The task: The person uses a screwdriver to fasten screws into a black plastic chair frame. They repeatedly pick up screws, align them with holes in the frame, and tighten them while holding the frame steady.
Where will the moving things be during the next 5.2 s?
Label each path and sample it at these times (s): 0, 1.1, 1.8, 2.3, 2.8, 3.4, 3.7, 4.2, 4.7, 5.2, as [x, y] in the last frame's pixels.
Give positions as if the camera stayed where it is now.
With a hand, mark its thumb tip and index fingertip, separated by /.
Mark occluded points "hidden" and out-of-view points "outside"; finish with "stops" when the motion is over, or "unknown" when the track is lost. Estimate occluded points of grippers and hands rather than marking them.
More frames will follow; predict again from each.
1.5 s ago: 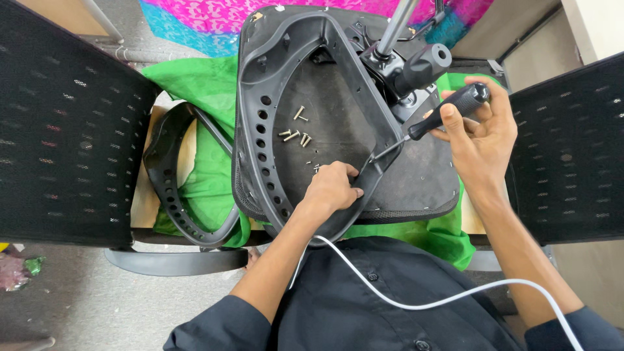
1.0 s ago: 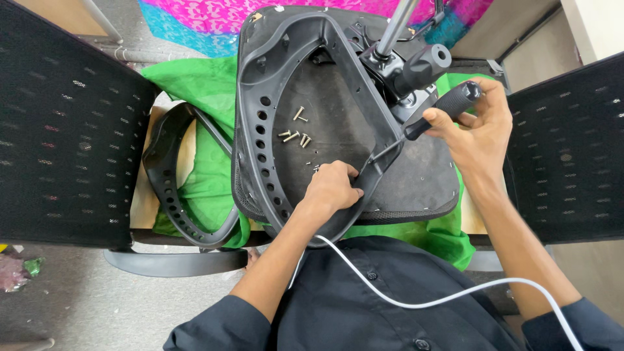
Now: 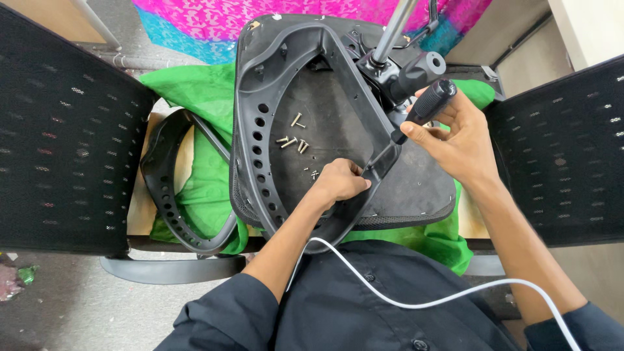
black-handled screwdriver: [413, 119] [412, 116] [419, 126] [420, 134] [413, 128] [413, 134] [413, 130] [410, 131] [412, 128] [409, 126]
right hand: [404, 129]/[417, 98] [399, 136]/[404, 104] [402, 141]/[403, 110] [384, 141]/[413, 140] [397, 146]/[395, 118] [381, 142]/[400, 130] [394, 151]/[393, 108] [375, 148]/[401, 140] [395, 144]/[391, 112] [381, 147]/[397, 132]

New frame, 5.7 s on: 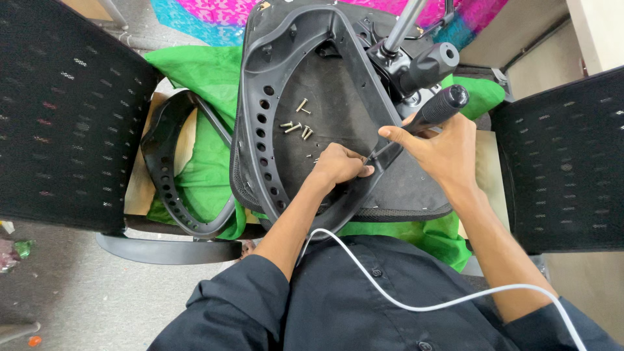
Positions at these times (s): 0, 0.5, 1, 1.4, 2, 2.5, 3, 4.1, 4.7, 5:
black-handled screwdriver: [421, 121] [416, 118] [411, 113] [409, 121] [408, 113] stops
right hand: [384, 132]/[410, 130] [396, 140]/[394, 122] [383, 133]/[402, 119] [371, 132]/[406, 141] [396, 129]/[400, 106] [396, 128]/[410, 101] [387, 127]/[408, 104] [390, 133]/[407, 111] [395, 134]/[393, 110] [393, 133]/[399, 116]

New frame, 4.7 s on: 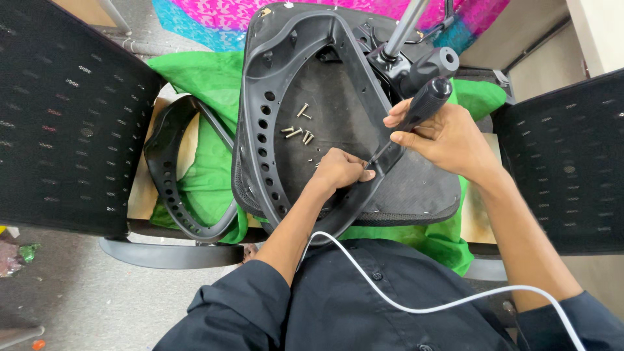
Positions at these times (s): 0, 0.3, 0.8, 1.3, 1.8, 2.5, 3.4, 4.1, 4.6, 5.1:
black-handled screwdriver: [412, 118] [413, 117] [425, 115] [409, 113] [420, 117] [415, 120] [412, 117] [418, 123] [413, 130] [418, 136]
right hand: [396, 139]/[394, 115] [394, 137]/[400, 121] [396, 131]/[412, 117] [393, 133]/[396, 112] [395, 133]/[407, 115] [395, 113]/[412, 125] [398, 90]/[411, 108] [432, 76]/[434, 102] [427, 103]/[423, 126] [455, 92]/[446, 135]

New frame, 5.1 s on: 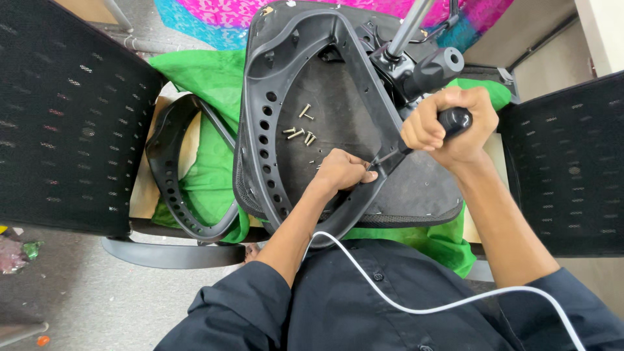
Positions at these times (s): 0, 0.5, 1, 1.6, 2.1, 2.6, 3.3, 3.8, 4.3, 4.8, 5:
black-handled screwdriver: [421, 138] [416, 131] [415, 128] [424, 126] [431, 133] [434, 134] [419, 147] [429, 138] stops
small dark screw: [371, 166] [372, 166] [372, 165] [372, 161] [376, 152] [376, 152] hidden hidden hidden hidden hidden
left hand: [375, 176]/[368, 167] [375, 177]/[369, 167] [377, 175]/[370, 166] [375, 172]/[369, 163] [336, 152]/[339, 143] [312, 159]/[314, 155] [309, 156]/[315, 155] [332, 147]/[330, 151] [337, 147]/[336, 151] stops
right hand: [460, 95]/[450, 138] [452, 79]/[424, 118] [449, 77]/[424, 110] [474, 86]/[440, 93] [492, 107]/[459, 115] [424, 139]/[458, 120] [417, 150]/[440, 124] [457, 126]/[464, 116] [461, 126]/[467, 116] [457, 132]/[471, 111] [456, 139]/[472, 110]

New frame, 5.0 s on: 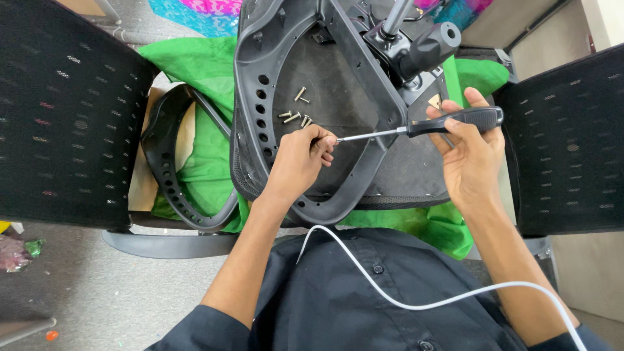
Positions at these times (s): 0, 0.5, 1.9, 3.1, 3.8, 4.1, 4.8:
black-handled screwdriver: [427, 127] [428, 130] [438, 128] [448, 116] [450, 120] [453, 120] [455, 118]
black plastic armrest frame with holes: [264, 69] [264, 69] [271, 64] [269, 127] [277, 133] [282, 130] [280, 127]
small dark screw: [338, 140] [338, 143] [348, 127] [354, 118] [355, 120] [359, 120] [360, 117]
left hand: [333, 136]/[332, 142] [333, 137]/[335, 141] [285, 128]/[231, 71] [314, 176]/[235, 148] [316, 162]/[246, 152] [308, 150]/[241, 133] [275, 114]/[279, 116]
right hand: [453, 123]/[470, 92] [454, 130]/[471, 97] [469, 124]/[486, 102] [484, 112]/[505, 88] [485, 117]/[504, 93] [490, 117]/[508, 92] [491, 114]/[509, 91]

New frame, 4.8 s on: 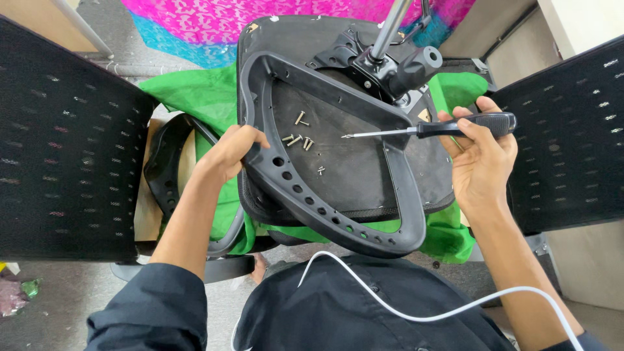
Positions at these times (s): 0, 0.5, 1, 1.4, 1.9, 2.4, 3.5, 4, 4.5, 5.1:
black-handled screwdriver: [435, 129] [436, 124] [431, 127] [404, 129] [361, 114] [322, 94] [276, 74] [273, 73] [257, 70] [256, 67]
black plastic armrest frame with holes: [270, 153] [277, 176] [328, 216] [330, 218] [331, 219] [326, 222] [322, 213] stops
small dark screw: [345, 137] [345, 135] [341, 143] [321, 155] [295, 151] [277, 145] [264, 131] [263, 131] hidden hidden
left hand: [265, 141]/[269, 143] [269, 170]/[267, 170] [329, 229]/[320, 197] [333, 236]/[311, 201] [310, 195]/[318, 207] [301, 182]/[278, 203] [271, 154]/[248, 118] [270, 152]/[250, 117] [276, 89]/[251, 70] [261, 81]/[251, 63]
right hand: [467, 123]/[481, 100] [471, 120]/[484, 95] [463, 119]/[475, 96] [430, 117]/[440, 95] [373, 98]/[380, 83] [319, 81]/[329, 60] [262, 68]/[271, 43] [256, 69]/[272, 50] [250, 78]/[250, 41] [257, 80]/[258, 50]

